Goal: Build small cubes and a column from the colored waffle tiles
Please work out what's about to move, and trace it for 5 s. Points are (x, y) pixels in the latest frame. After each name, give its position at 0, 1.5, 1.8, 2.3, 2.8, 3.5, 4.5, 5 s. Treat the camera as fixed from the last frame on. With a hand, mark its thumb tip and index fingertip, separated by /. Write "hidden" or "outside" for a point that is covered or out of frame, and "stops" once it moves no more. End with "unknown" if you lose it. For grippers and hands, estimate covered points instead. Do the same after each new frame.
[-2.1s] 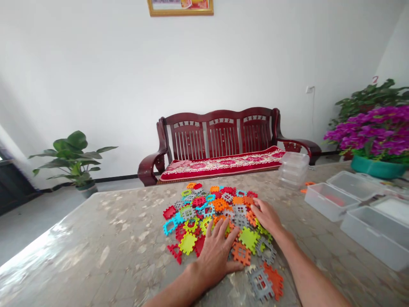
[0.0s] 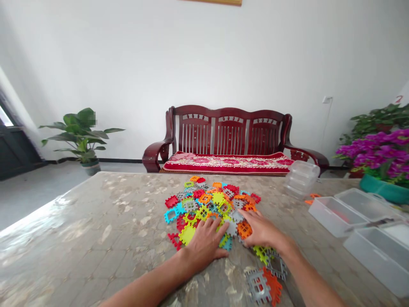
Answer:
solid orange waffle tile: (273, 286) (273, 286) (273, 286) (270, 270) (263, 260) (248, 243) stops
left hand: (227, 259)/(229, 225) (195, 205)/(203, 193) (220, 248)/(227, 241) (272, 294)/(269, 255) (264, 275)/(263, 249) (219, 198)/(218, 189) (207, 184)/(206, 183) (206, 187)/(208, 189)
right hand: (246, 245)/(238, 210) (222, 205)/(217, 187) (256, 240)/(246, 210) (276, 259)/(262, 233) (258, 242)/(256, 231) (249, 192)/(245, 192) (260, 199)/(256, 200) (260, 200)/(255, 201)

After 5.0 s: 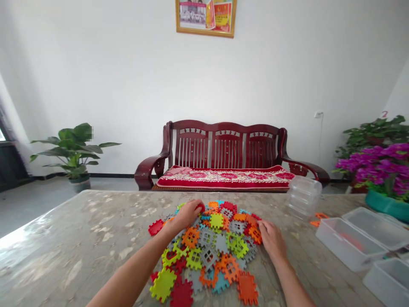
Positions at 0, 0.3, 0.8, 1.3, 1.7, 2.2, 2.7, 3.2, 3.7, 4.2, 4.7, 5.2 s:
pile of colored waffle tiles: (206, 246) (205, 245) (205, 247) (203, 247) (203, 248) (204, 249) (207, 246) (208, 251) (208, 265) (211, 266) (211, 270) (211, 272)
left hand: (200, 208)/(203, 210) (178, 207)/(179, 208) (169, 224)/(172, 220) (174, 229)/(175, 221) (175, 228)/(177, 218) (181, 205)/(188, 201) (194, 204)/(195, 204) (207, 202)/(209, 201) (201, 210)/(205, 209) (181, 267)/(179, 230) (191, 249)/(188, 216) (188, 243)/(183, 215)
right hand: (262, 223)/(256, 223) (261, 223)/(258, 218) (245, 230)/(243, 219) (239, 233)/(234, 219) (228, 242)/(218, 225) (228, 211)/(223, 207) (219, 205)/(219, 204) (219, 199)/(216, 204) (236, 204)/(230, 205) (237, 220)/(235, 216) (229, 216)/(229, 221) (231, 221)/(229, 218)

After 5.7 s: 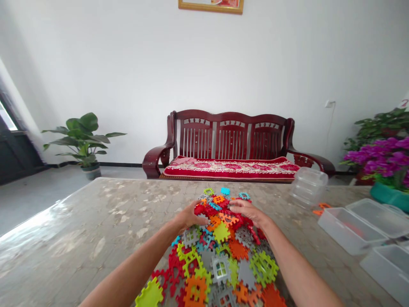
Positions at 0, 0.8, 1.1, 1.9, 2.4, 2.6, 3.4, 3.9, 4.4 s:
left hand: (211, 222)/(204, 201) (218, 214)/(215, 193) (218, 214)/(221, 197) outside/(215, 243) (211, 263)/(220, 231) (215, 252)/(221, 224) (211, 208)/(218, 196) (213, 265)/(214, 224) outside/(228, 259)
right hand: (230, 209)/(228, 205) (223, 208)/(220, 197) (230, 204)/(223, 194) (254, 230)/(255, 232) (232, 219)/(233, 225) (226, 218)/(226, 220) (220, 197)/(217, 196) (255, 219)/(252, 213) (279, 289)/(266, 243)

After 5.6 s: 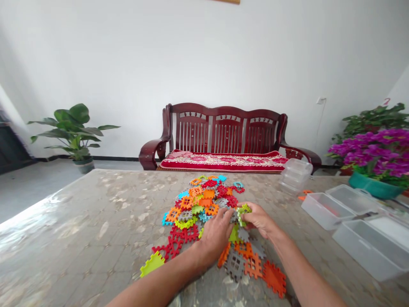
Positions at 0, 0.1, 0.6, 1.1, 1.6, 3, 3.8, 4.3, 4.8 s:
pile of colored waffle tiles: (211, 222) (211, 221) (213, 220) (210, 217) (213, 216) (209, 215) stops
solid orange waffle tile: (274, 279) (274, 279) (274, 279) (274, 279) (274, 279) (274, 279) (274, 279) (256, 250) (248, 237)
left hand: (229, 224)/(234, 211) (230, 219)/(235, 205) (205, 199)/(204, 189) (169, 277)/(175, 232) (189, 231)/(188, 211) (181, 201)/(182, 198) (180, 201)/(181, 197) (179, 199)/(179, 196) (178, 198)/(178, 194)
right hand: (241, 217)/(237, 206) (240, 211)/(237, 200) (229, 195)/(229, 180) (241, 298)/(232, 240) (243, 242)/(235, 236) (239, 209)/(237, 191) (215, 246)/(214, 210) (246, 267)/(243, 224) (249, 204)/(248, 196)

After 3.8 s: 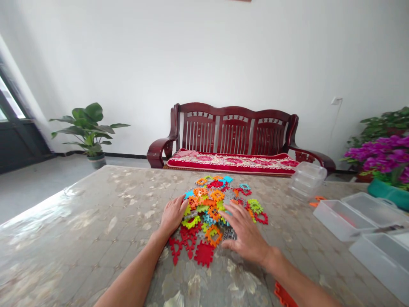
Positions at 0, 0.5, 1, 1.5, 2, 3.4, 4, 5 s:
blue open-frame waffle tile: (245, 187) (245, 187) (245, 187) (245, 187) (245, 187) (245, 187) (234, 189) (248, 197)
solid orange waffle tile: (284, 296) (266, 260) (256, 245) stops
left hand: (185, 201)/(187, 197) (184, 199)/(185, 195) (183, 197)/(184, 193) (182, 194)/(183, 190) stops
right hand: (221, 249)/(220, 212) (252, 274)/(250, 228) (256, 208)/(255, 199) (250, 208)/(248, 202) (246, 210)/(247, 202) (248, 197)/(248, 189) (239, 193)/(233, 190) (246, 201)/(245, 193)

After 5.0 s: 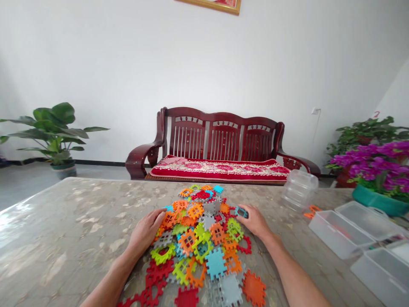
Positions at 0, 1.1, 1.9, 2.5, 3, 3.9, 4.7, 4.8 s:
blue open-frame waffle tile: (242, 212) (258, 208) (256, 206) (259, 209) stops
solid blue waffle tile: (219, 189) (219, 189) (219, 189) (217, 189) (224, 194) (255, 196) (270, 208) (271, 208)
right hand: (239, 217)/(237, 206) (261, 211)/(259, 200) (256, 209)/(253, 199) (220, 189)/(216, 186) (228, 195)/(223, 196) (255, 202)/(249, 194) (259, 215)/(261, 207) (258, 216)/(261, 207)

